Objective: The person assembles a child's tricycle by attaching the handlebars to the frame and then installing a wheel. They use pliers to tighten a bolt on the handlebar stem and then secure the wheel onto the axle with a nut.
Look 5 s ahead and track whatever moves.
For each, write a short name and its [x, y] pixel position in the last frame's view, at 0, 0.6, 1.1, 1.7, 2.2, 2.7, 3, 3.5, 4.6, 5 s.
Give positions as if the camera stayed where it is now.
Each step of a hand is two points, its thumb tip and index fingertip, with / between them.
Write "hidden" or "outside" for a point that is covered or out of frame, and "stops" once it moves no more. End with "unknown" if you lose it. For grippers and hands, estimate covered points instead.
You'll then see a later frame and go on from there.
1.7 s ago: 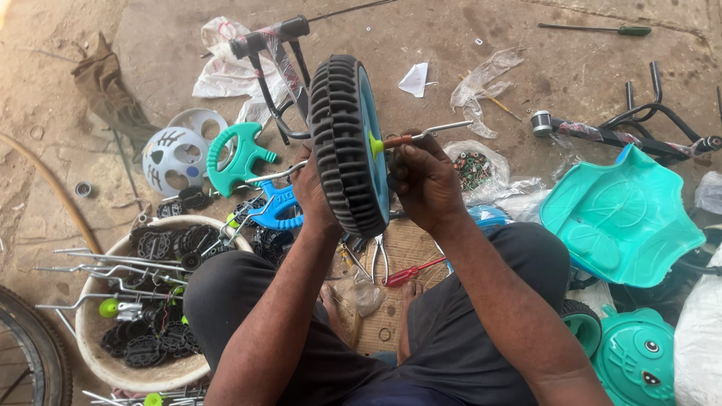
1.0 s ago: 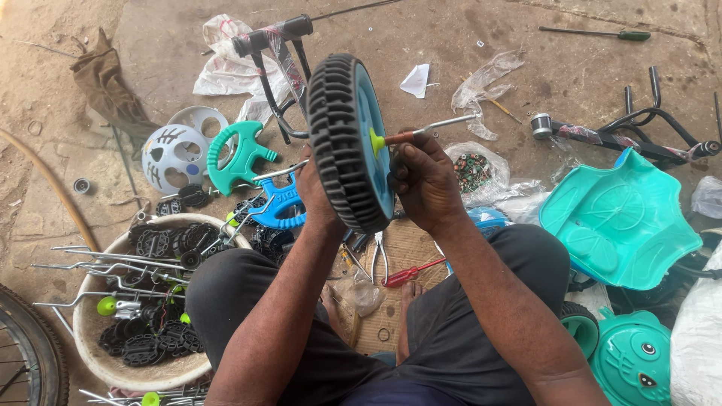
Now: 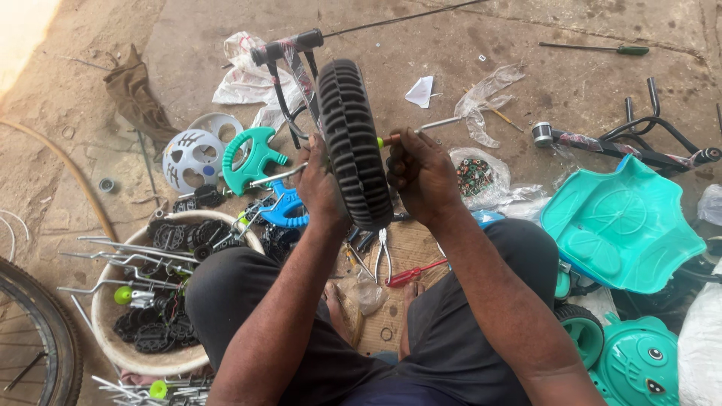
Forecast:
black and blue wheel with crank axle: [354, 145] [360, 148] [364, 158] [380, 180] [352, 177] [378, 183] [308, 163] [302, 161] [361, 149] [336, 161]
copper spacer sleeve: [391, 139] [396, 144] hidden hidden [388, 144] [397, 142] [280, 130] [256, 142] [313, 136] hidden
left hand: [310, 138]/[336, 140] [313, 144]/[332, 146] [342, 182]/[335, 174] [265, 169]/[250, 157] [306, 165]/[312, 162] [375, 220]/[377, 218] [347, 182]/[349, 198] [343, 175]/[352, 182] [297, 170]/[307, 133] [282, 152]/[311, 145]
right hand: [415, 127]/[396, 136] [428, 124]/[412, 144] [399, 140]/[378, 136] [414, 132]/[387, 147] [410, 122]/[392, 139] [427, 139]/[413, 147] [421, 165]/[424, 144] [357, 197]/[361, 215] [430, 174]/[424, 181] [409, 157]/[414, 168]

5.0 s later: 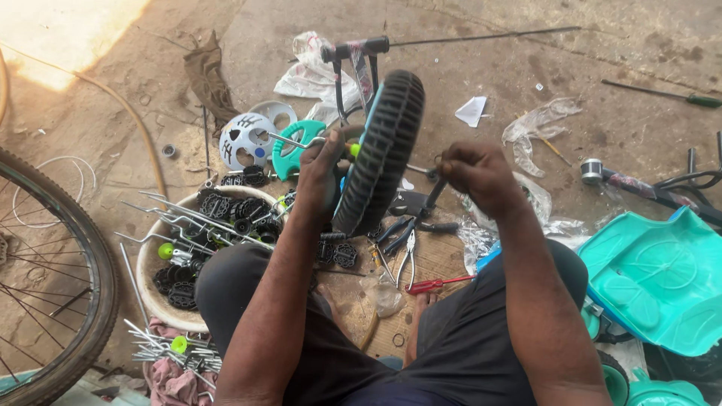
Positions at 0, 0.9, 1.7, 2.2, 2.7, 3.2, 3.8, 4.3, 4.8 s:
black and blue wheel with crank axle: [378, 153] [354, 125] [365, 131] [361, 127] [373, 132] [363, 128] [365, 128] [341, 125] [271, 134]
copper spacer sleeve: hidden hidden hidden [461, 103] [452, 118] [403, 133] [400, 132] [381, 129] [307, 110]
left hand: [331, 136]/[358, 135] [352, 141]/[346, 135] [331, 130]/[361, 124] [369, 142]/[351, 120] [333, 130]/[358, 131] [324, 130]/[356, 128] [327, 128]/[352, 124] [302, 132]/[330, 128] [219, 120]/[232, 109]
right hand: [447, 161]/[450, 173] [442, 143]/[437, 126] [488, 109]/[484, 101] [502, 102]/[485, 110] [499, 105]/[475, 109] [512, 103]/[512, 97] [450, 112]/[458, 102] [397, 147]/[395, 116] [338, 185]/[333, 167]

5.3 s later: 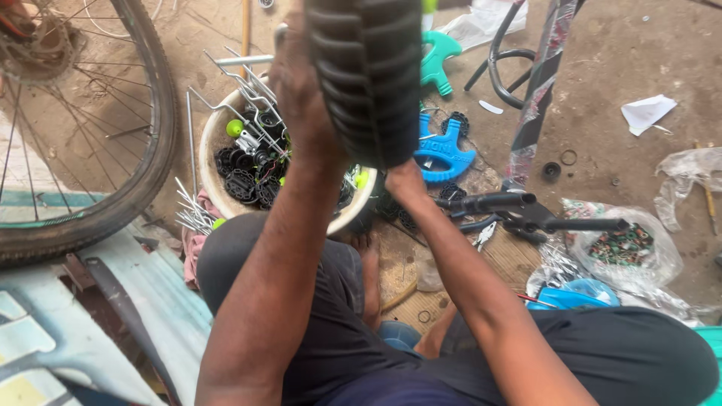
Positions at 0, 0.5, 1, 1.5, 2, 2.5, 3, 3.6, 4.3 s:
black and blue wheel with crank axle: [363, 65] [419, 35] [422, 38] [461, 42] [537, 91] [615, 153] [636, 148] [633, 151] [636, 154]
copper spacer sleeve: [511, 43] [480, 24] [492, 12] [525, 33] [615, 97] [668, 187] [679, 181] [679, 182] hidden
left hand: [373, 47]/[328, 5] [347, 17]/[389, 15] [387, 27]/[392, 2] [394, 23]/[429, 26] [461, 54]/[501, 63] [544, 109]/[578, 120] [571, 108]/[594, 120] [582, 113]/[597, 127] [581, 118]/[595, 134]
right hand: [388, 171]/[382, 151] [374, 153]/[373, 140] [397, 153]/[399, 144] [388, 142]/[391, 141] [402, 230]/[407, 223] outside outside outside outside

